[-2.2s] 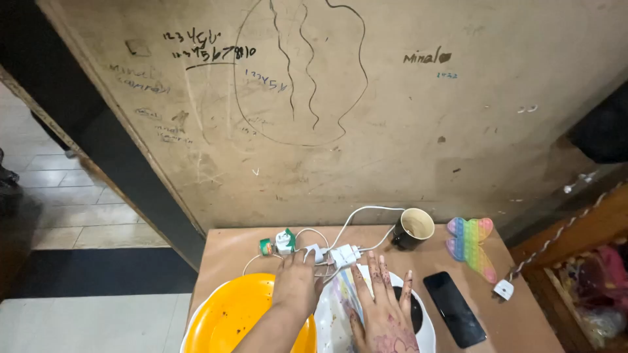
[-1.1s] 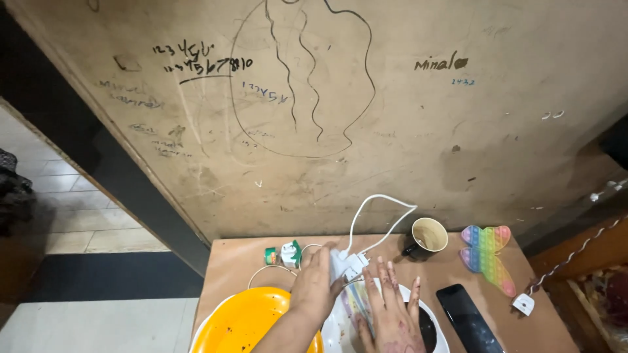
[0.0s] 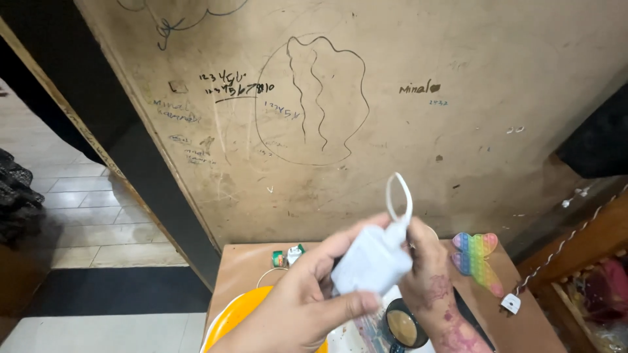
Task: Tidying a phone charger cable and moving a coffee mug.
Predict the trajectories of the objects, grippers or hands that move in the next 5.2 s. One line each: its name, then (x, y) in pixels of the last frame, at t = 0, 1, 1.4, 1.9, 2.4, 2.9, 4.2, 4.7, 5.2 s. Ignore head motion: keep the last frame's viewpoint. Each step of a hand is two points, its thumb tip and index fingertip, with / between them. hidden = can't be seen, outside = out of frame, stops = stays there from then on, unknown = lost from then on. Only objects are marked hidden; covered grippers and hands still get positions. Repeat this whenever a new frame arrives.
white phone charger with white cable: (372, 265) (394, 333) (377, 278) (367, 311) outside (353, 296) (344, 326) (327, 310) (331, 312)
white floral plate: (373, 329) (373, 329) (373, 329) (373, 329) (373, 329) (373, 329) (373, 329) (373, 329) (391, 344)
left hand: (380, 304)/(384, 224) (378, 338)/(385, 299) (371, 289)/(363, 262) (371, 320)/(362, 292) outside/(371, 332) (348, 307)/(338, 285) (358, 346)/(356, 315) (336, 324)/(330, 300) (339, 326)/(331, 303)
right hand: (391, 248)/(394, 229) (410, 288)/(409, 281) (395, 313)/(379, 302) outside/(377, 351) outside/(400, 342) (368, 340)/(356, 347) (357, 341)/(363, 334) outside/(361, 333) outside/(345, 337)

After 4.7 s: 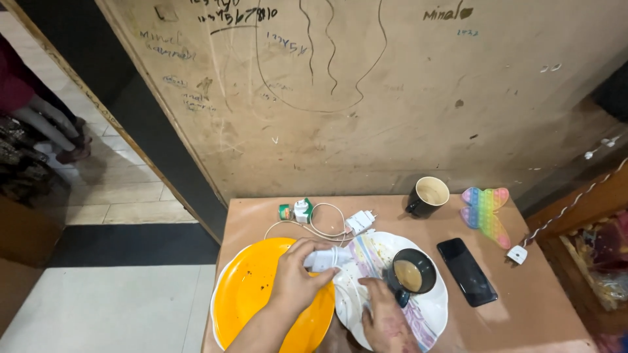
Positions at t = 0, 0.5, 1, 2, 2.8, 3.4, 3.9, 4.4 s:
white phone charger with white cable: (326, 259) (331, 261) (328, 265) (343, 272) (368, 283) (354, 273) (356, 309) (365, 303)
white floral plate: (391, 292) (389, 291) (391, 294) (413, 280) (419, 276) stops
black mug with coffee: (411, 273) (410, 274) (411, 275) (432, 257) stops
left hand: (335, 271)/(328, 250) (339, 273)/(331, 253) (335, 276)/(327, 258) (351, 282)/(343, 264) (363, 285)/(365, 266) (363, 280)/(355, 260) (356, 316)/(361, 295) (355, 305)/(364, 284)
right hand: (368, 313)/(361, 280) (353, 324)/(346, 285) (355, 333)/(350, 294) (362, 299)/(339, 310) (402, 273)/(391, 279) (365, 304)/(368, 317) (368, 304)/(377, 301) (378, 304)/(370, 293)

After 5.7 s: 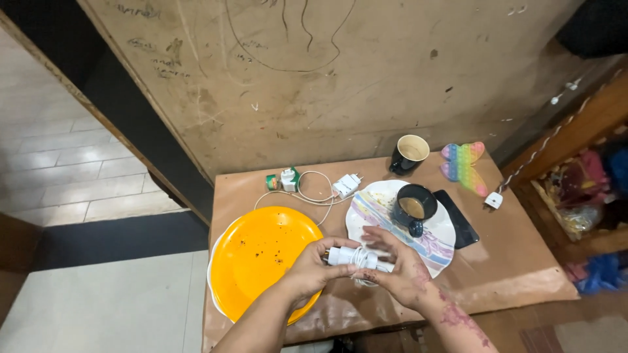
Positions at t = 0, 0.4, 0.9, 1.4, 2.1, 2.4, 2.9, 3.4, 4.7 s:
white phone charger with white cable: (355, 259) (365, 250) (368, 249) (460, 197) outside outside outside outside outside
left hand: (355, 269)/(358, 248) (363, 260)/(365, 232) (350, 245)/(347, 212) (411, 212)/(407, 171) outside outside outside outside outside
right hand: (359, 276)/(364, 229) (371, 267)/(367, 238) (374, 266)/(377, 233) (448, 224)/(475, 179) outside outside outside outside outside

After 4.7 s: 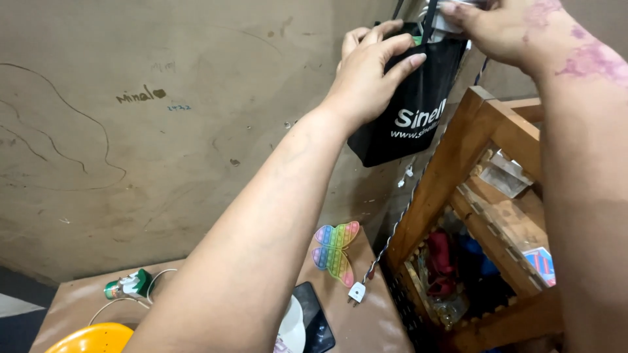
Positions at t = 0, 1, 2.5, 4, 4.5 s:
white phone charger with white cable: (444, 18) (399, 22) (396, 70) hidden hidden
white charger with black marks and cream cable: (203, 290) (203, 290) (203, 290) (203, 290) (209, 277)
left hand: (418, 62)/(413, 48) (401, 56)/(366, 8) (265, 260)/(244, 198) (171, 317)/(171, 284) (189, 305)/(193, 284)
right hand: (447, 10)/(459, 20) (434, 41)/(441, 7) (276, 259)/(293, 196) (183, 307)/(184, 279) (201, 303)/(197, 277)

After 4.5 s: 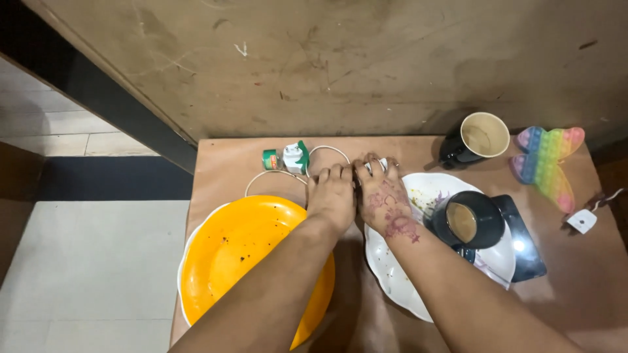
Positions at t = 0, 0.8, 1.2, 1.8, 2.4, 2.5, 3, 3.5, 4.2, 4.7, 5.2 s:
white charger with black marks and cream cable: (376, 166) (376, 181) (392, 225) (375, 251) (380, 266) (382, 260) (394, 225) (387, 243) (360, 260) (338, 234) (326, 224)
white floral plate: (439, 247) (439, 247) (439, 247) (439, 247) (439, 247) (439, 247) (439, 247) (439, 247) (439, 247) (442, 269) (448, 283)
black mug with coffee: (470, 221) (470, 221) (470, 221) (470, 221) (470, 221) (470, 221) (470, 221) (470, 221) (470, 221) (474, 246) (482, 255)
yellow plate: (257, 272) (257, 272) (257, 272) (257, 272) (257, 272) (257, 272) (257, 272) (257, 272) (257, 272) (257, 272) (259, 286)
left hand: (347, 193)/(348, 169) (356, 186)/(352, 170) (391, 228)/(344, 199) (387, 259)/(360, 232) (384, 271)/(381, 261) (379, 264)/(380, 260) (403, 243)/(388, 224) (389, 254)/(381, 220) (376, 268)/(361, 232) (351, 250)/(336, 221) (339, 237)/(326, 208)
right hand: (362, 194)/(358, 162) (375, 202)/(379, 161) (385, 240)/(400, 203) (410, 302)/(402, 247) (434, 265)/(420, 246) (437, 255)/(421, 225) (406, 290)/(405, 263) (421, 293)/(393, 271) (382, 289)/(389, 277) (359, 304)/(360, 299) (317, 292)/(322, 273)

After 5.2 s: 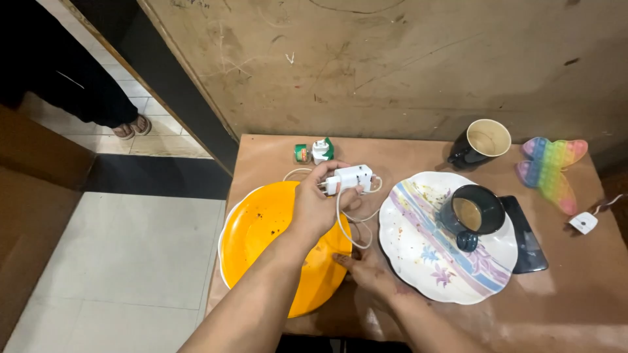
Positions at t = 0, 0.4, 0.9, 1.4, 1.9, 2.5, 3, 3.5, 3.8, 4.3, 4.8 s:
white charger with black marks and cream cable: (349, 180) (359, 158) (408, 58) (445, 39) (412, 141) (368, 194) (368, 214) (393, 261) (392, 250) (382, 228) (394, 275)
yellow plate: (286, 249) (286, 254) (305, 269) (301, 275) stops
left hand: (359, 191)/(350, 170) (369, 170)/(359, 149) (422, 70)/(404, 40) (466, 60)/(438, 17) (445, 160)/(415, 117) (387, 208)/(370, 184) (384, 226)/(372, 201) (393, 271)/(399, 243) (393, 258)/(389, 237) (387, 237)/(373, 221) (386, 279)/(391, 254)
right hand: (334, 257)/(339, 245) (334, 266)/(338, 245) (343, 278)/(343, 261) (365, 246)/(388, 227) (384, 212)/(376, 209) (406, 229)/(392, 189) (373, 275)/(358, 278) (425, 229)/(422, 231) (422, 247)/(416, 236) (389, 281)/(394, 282) (417, 242)/(421, 248)

